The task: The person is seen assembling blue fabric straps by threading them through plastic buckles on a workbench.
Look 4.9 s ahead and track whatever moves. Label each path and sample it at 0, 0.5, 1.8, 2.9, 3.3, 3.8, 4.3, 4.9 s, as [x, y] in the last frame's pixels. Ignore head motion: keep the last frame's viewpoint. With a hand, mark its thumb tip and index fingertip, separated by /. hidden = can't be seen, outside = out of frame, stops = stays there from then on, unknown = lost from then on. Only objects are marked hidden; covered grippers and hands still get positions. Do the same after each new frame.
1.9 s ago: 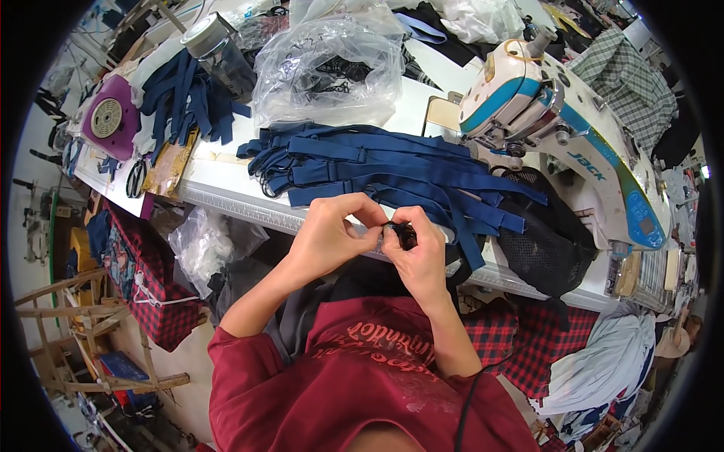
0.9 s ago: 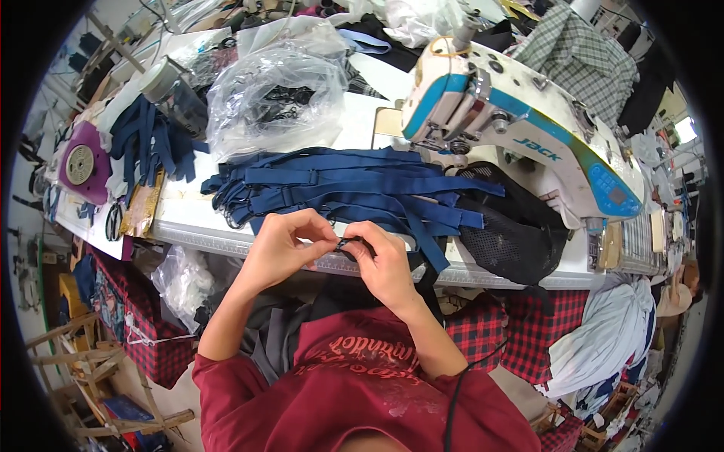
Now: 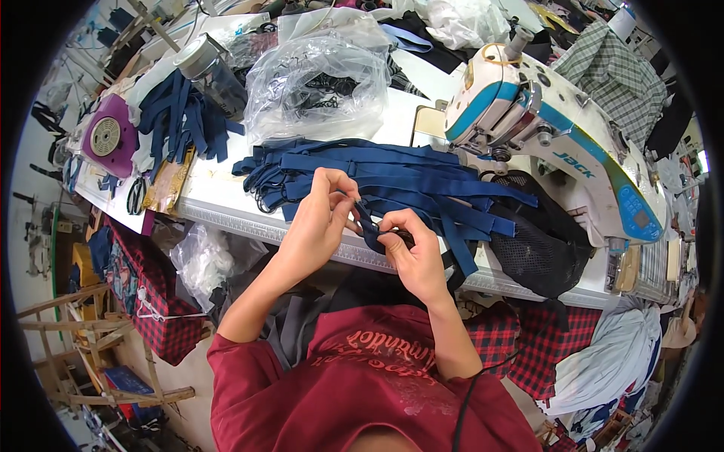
blue strap with buckle: [370, 229] [359, 230] [404, 208] hidden hidden hidden hidden hidden
bundle of blue straps with rings: [373, 176] [373, 176] [373, 176] [359, 177] [344, 172] [348, 174] [354, 176] [354, 176]
left hand: [353, 202]/[348, 189] [353, 188]/[343, 171] [289, 193]/[286, 186] [323, 185]/[330, 160] [419, 192]/[426, 160] [364, 177]/[377, 149] [404, 107]/[405, 104] [377, 74]/[375, 73]
right hand: [377, 240]/[382, 233] [384, 224]/[388, 202] [544, 225]/[553, 212] [428, 228]/[419, 207] [424, 230]/[420, 212] [386, 221]/[377, 205] [380, 221]/[373, 204] [380, 223]/[372, 203]

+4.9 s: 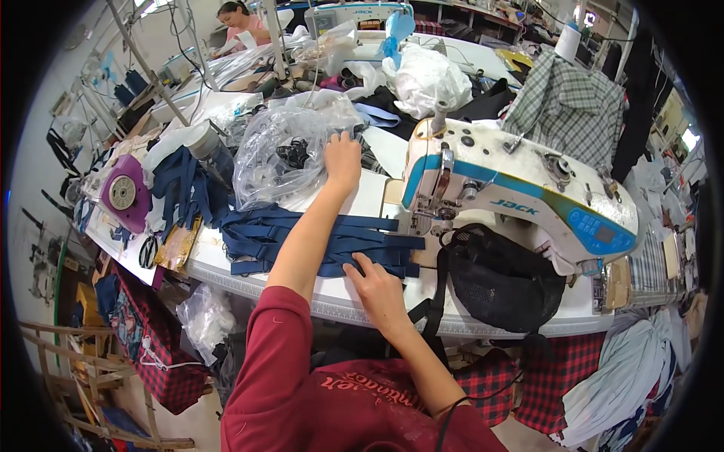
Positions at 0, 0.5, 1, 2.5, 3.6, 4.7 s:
bundle of blue straps with rings: [336, 243] [336, 243] [336, 243] [274, 216] [292, 220] [311, 236]
black and white plaid cloth: [366, 153] [366, 123] [347, 131] [370, 212] [376, 162] [376, 162]
left hand: [353, 151]/[352, 150] [322, 75]/[325, 76] [305, 68]/[303, 72] [291, 186]/[298, 192] [358, 223]/[348, 191] [153, 233]/[153, 232]
right hand: [359, 284]/[351, 267] [361, 284]/[352, 267] [360, 279]/[351, 265] [389, 237]/[401, 232] [353, 203]/[351, 223] [364, 214]/[362, 215]

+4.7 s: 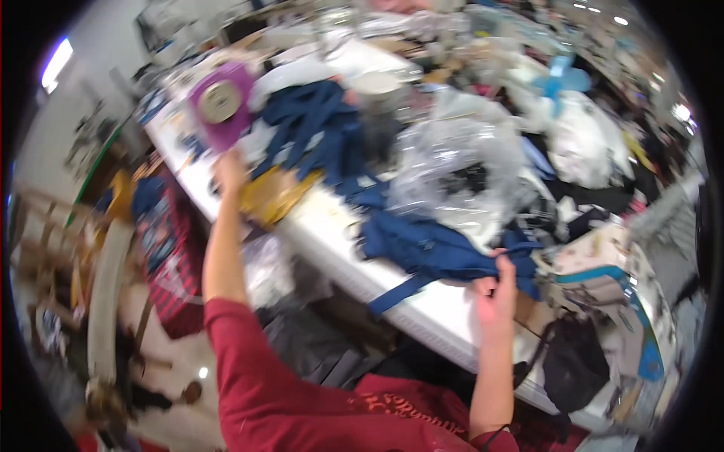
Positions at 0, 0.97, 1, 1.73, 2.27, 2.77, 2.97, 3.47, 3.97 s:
bundle of blue straps with rings: [441, 251] [467, 256] [469, 258] [477, 270] [459, 261] [474, 267] [481, 278] [493, 287] [502, 287]
left hand: [237, 154]/[237, 154] [266, 97]/[265, 91] [292, 93]/[294, 87] [474, 247]/[478, 239] [472, 275]/[483, 246] [479, 264]/[484, 243] [479, 275]/[489, 247] [465, 319]/[475, 295] [453, 281]/[464, 274]
right hand: [504, 257]/[501, 257] [494, 255]/[484, 258] [496, 256]/[485, 259] [479, 245]/[469, 257] [497, 248]/[474, 267] [485, 287]/[486, 279] [483, 308]/[479, 288] [485, 291]/[488, 287] [492, 284]/[493, 298]

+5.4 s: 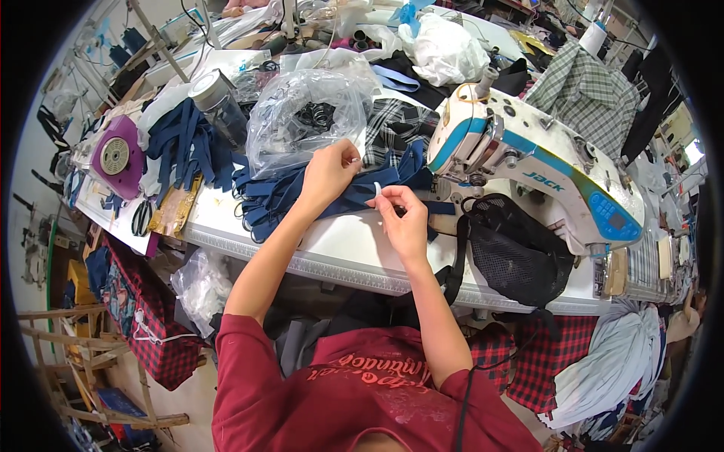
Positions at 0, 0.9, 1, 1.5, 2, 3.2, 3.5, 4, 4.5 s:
bundle of blue straps with rings: [345, 194] [345, 194] [345, 194] [345, 194] [345, 194] [233, 158] [125, 183] [146, 173] [148, 189]
thin white fabric strip: [377, 190] [375, 178] [378, 182] [381, 179] [377, 183] hidden hidden hidden [197, 153]
left hand: [359, 166]/[355, 160] [369, 176]/[376, 158] [368, 179]/[378, 160] [375, 184]/[382, 177] [361, 161]/[363, 156] [225, 131]/[235, 118] [83, 135]/[97, 129] [131, 160]/[129, 162] [162, 145]/[149, 147]
right hand: [379, 196]/[379, 196] [374, 186]/[371, 189] [375, 187]/[373, 190] [386, 190]/[383, 184] [393, 214]/[387, 210] [417, 226]/[412, 212] [407, 227]/[402, 211] [402, 231]/[396, 214] [401, 234]/[394, 217]

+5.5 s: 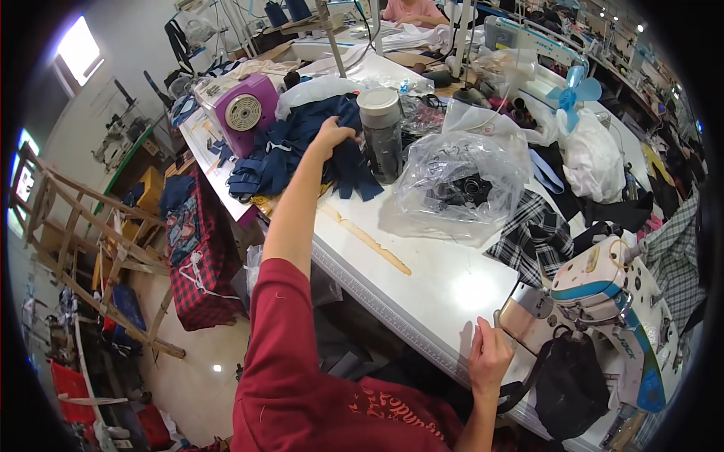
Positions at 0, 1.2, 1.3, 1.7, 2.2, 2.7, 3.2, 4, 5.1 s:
bundle of blue straps with buckles: [337, 141] [314, 29] [330, 24] [539, 155] [453, 268] [454, 263] [461, 270] stops
left hand: [352, 137]/[340, 121] outside outside outside/[573, 11] [379, 232]/[405, 229] [382, 243]/[408, 238] [342, 211]/[356, 200] [409, 257]/[417, 246] [299, 237]/[303, 232]
right hand: [480, 329]/[481, 321] [474, 325]/[477, 318] [474, 325]/[477, 318] [494, 329]/[495, 322] [490, 318]/[498, 310] [471, 313]/[479, 291] [468, 289]/[471, 271] [451, 300]/[481, 270] [505, 315]/[515, 312]

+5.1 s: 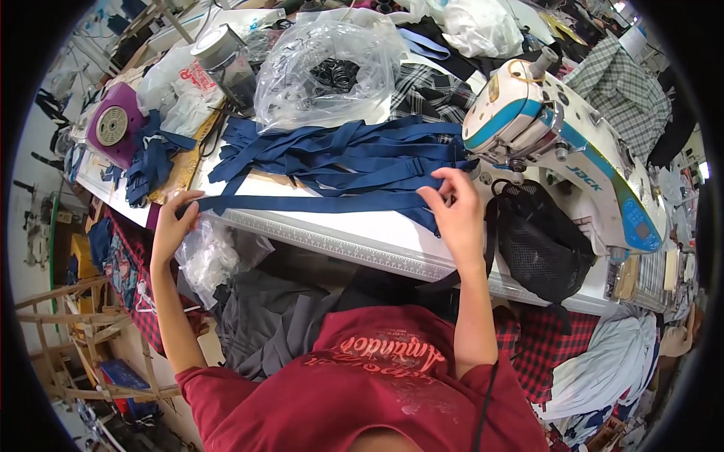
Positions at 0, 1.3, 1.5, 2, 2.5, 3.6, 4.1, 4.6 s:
blue strap with buckle: [311, 203] [369, 209] [367, 211] [366, 238] [378, 247] [394, 218] [388, 236] [392, 246]
dark metal rings: hidden [446, 251] [423, 247] [411, 250] [394, 242] hidden hidden hidden
left hand: [198, 206]/[201, 199] [378, 217]/[373, 214] [382, 218]/[380, 211] [383, 249]/[388, 232] [386, 257]/[387, 227] [395, 223]/[389, 211] [398, 236]/[386, 221] [407, 260]/[401, 240]
right hand: [430, 189]/[441, 182] [442, 238]/[433, 236] [428, 241]/[417, 234] [414, 246]/[406, 234] [404, 244]/[398, 238] [421, 237]/[418, 228] [427, 240]/[428, 224] [421, 255]/[414, 233]

